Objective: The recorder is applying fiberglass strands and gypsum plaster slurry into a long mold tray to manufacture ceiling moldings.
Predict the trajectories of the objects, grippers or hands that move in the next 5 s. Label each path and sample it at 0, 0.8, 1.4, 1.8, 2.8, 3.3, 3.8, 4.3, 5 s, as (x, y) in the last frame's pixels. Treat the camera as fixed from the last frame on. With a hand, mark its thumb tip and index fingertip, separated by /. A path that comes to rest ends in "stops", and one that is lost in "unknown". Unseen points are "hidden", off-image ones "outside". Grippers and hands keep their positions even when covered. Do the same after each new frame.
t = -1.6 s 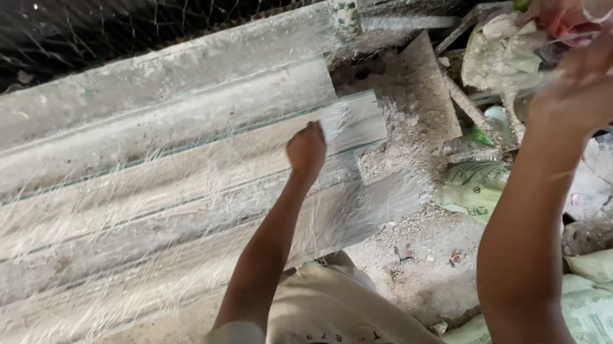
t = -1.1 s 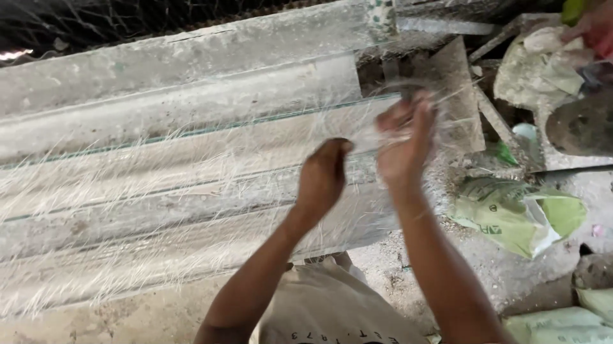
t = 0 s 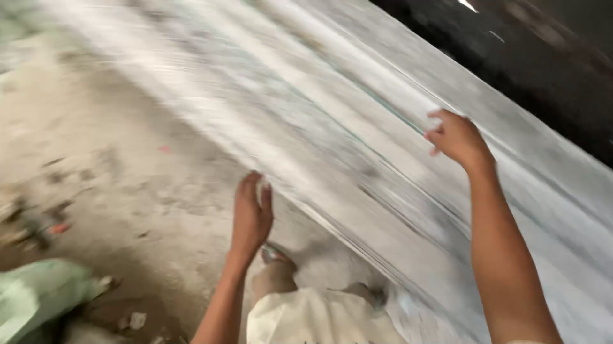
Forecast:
bundle of white fiberglass strands: hidden hidden hidden hidden (64, 161) outside outside (84, 45) (267, 187)
left hand: (269, 194)/(259, 182) outside/(16, 228) outside outside (62, 172)/(60, 173) outside outside (84, 55)/(82, 27) (224, 191)/(245, 191)
right hand: (427, 134)/(431, 117) (48, 119)/(44, 106) outside outside outside outside outside (87, 59)/(83, 47) (265, 184)/(268, 183)

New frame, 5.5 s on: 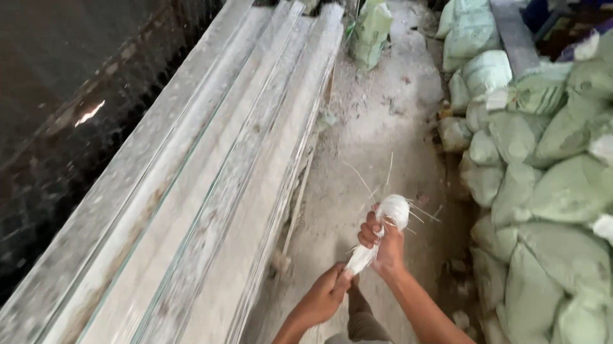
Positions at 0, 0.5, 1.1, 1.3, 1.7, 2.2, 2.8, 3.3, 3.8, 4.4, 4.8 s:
bundle of white fiberglass strands: (379, 232) (428, 115) outside outside outside outside outside outside outside outside outside
left hand: (349, 278)/(352, 280) (393, 155)/(393, 163) (396, 45)/(395, 46) (365, 22)/(367, 19) (337, 26)/(326, 30) outside (346, 26)/(340, 36) outside/(356, 5) (340, 24)/(337, 30) outside (305, 54)/(304, 65)
right hand: (380, 218)/(374, 211) (433, 94)/(427, 96) outside outside outside outside outside outside outside outside outside

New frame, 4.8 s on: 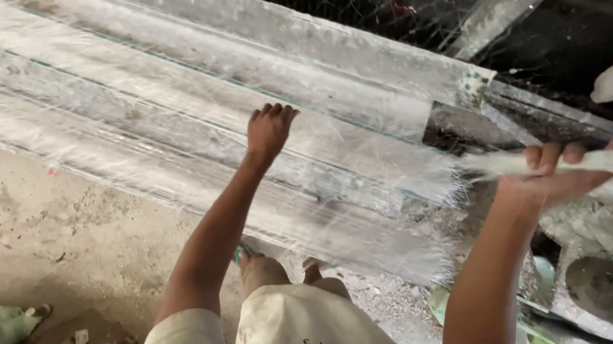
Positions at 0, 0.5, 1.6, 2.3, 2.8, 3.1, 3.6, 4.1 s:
bundle of white fiberglass strands: (546, 162) (360, 157) (240, 56) (31, 46) (92, 13) (46, 8) outside outside
left hand: (295, 111)/(286, 115) (181, 96)/(158, 83) outside outside outside outside outside outside
right hand: outside/(593, 152) (389, 146)/(385, 120) (263, 43)/(256, 61) (36, 25)/(35, 10) (92, 12)/outside outside outside outside

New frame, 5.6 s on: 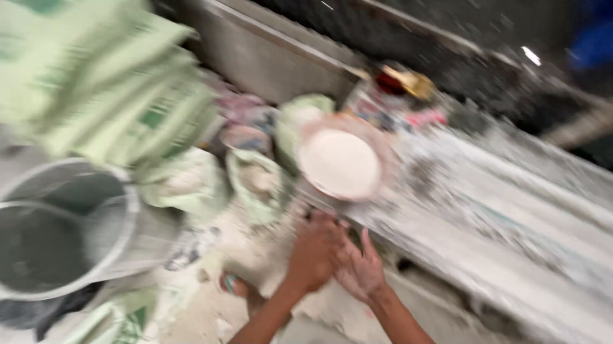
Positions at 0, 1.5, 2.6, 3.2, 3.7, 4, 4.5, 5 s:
small plaster-coated plastic scoop: hidden (322, 138) (307, 159) (384, 134) (443, 147) (428, 152) (445, 155) (526, 181)
left hand: (341, 251)/(340, 225) (323, 147)/(304, 140) (296, 161)/(296, 154) (384, 127)/(380, 124) (443, 141)/(442, 139) (429, 147)/(425, 143) (448, 152)/(447, 141) (530, 178)/(537, 164)
right hand: (367, 227)/(330, 217) (466, 207)/(457, 201) (480, 216)/(471, 209) (544, 238)/(536, 231) outside outside outside outside

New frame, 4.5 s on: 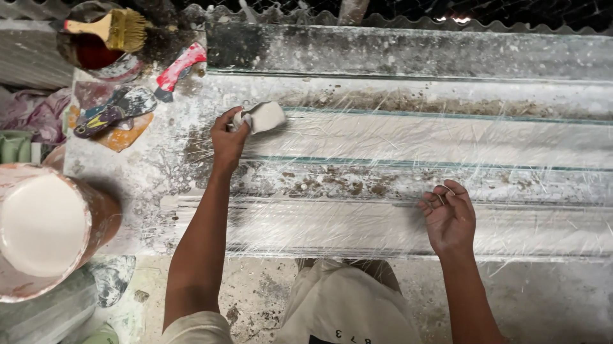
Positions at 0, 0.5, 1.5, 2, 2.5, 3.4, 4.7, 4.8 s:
small plaster-coated plastic scoop: (262, 118) (348, 104) (593, 39) outside outside outside (368, 118) (343, 123)
left hand: (248, 121)/(243, 109) (333, 107)/(332, 91) (574, 42)/(580, 20) outside outside outside (381, 133)/(369, 118) (355, 137)/(343, 122)
right hand: (450, 194)/(449, 185) (522, 194)/(523, 186) outside outside outside outside (516, 120)/(512, 116) (503, 122)/(499, 119)

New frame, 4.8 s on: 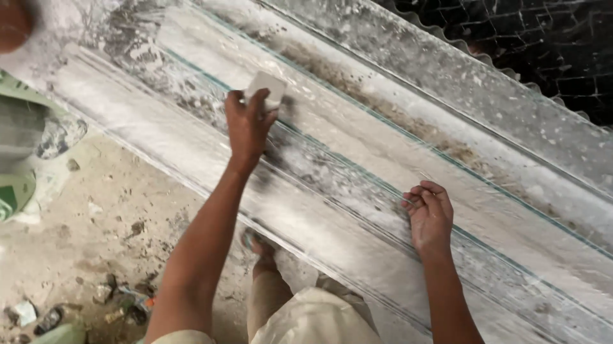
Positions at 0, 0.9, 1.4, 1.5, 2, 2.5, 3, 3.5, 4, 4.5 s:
small plaster-coated plastic scoop: (265, 91) (211, 57) (246, 54) (261, 48) (247, 47) (172, 40) outside (40, 59) (18, 30) (65, 90)
left hand: (275, 115)/(264, 90) (208, 63)/(200, 40) (252, 58)/(249, 35) (259, 51)/(254, 28) (250, 52)/(247, 28) (170, 43)/(157, 25) outside (37, 51)/(39, 51) outside (21, 80)/(52, 74)
right hand: (428, 191)/(426, 186) (341, 194)/(344, 187) (335, 200)/(338, 193) (337, 203)/(340, 196) (335, 210)/(336, 203) (295, 175)/(294, 168) (207, 158)/(207, 151) (190, 184)/(193, 176) (223, 209)/(227, 201) (263, 263)/(265, 256)

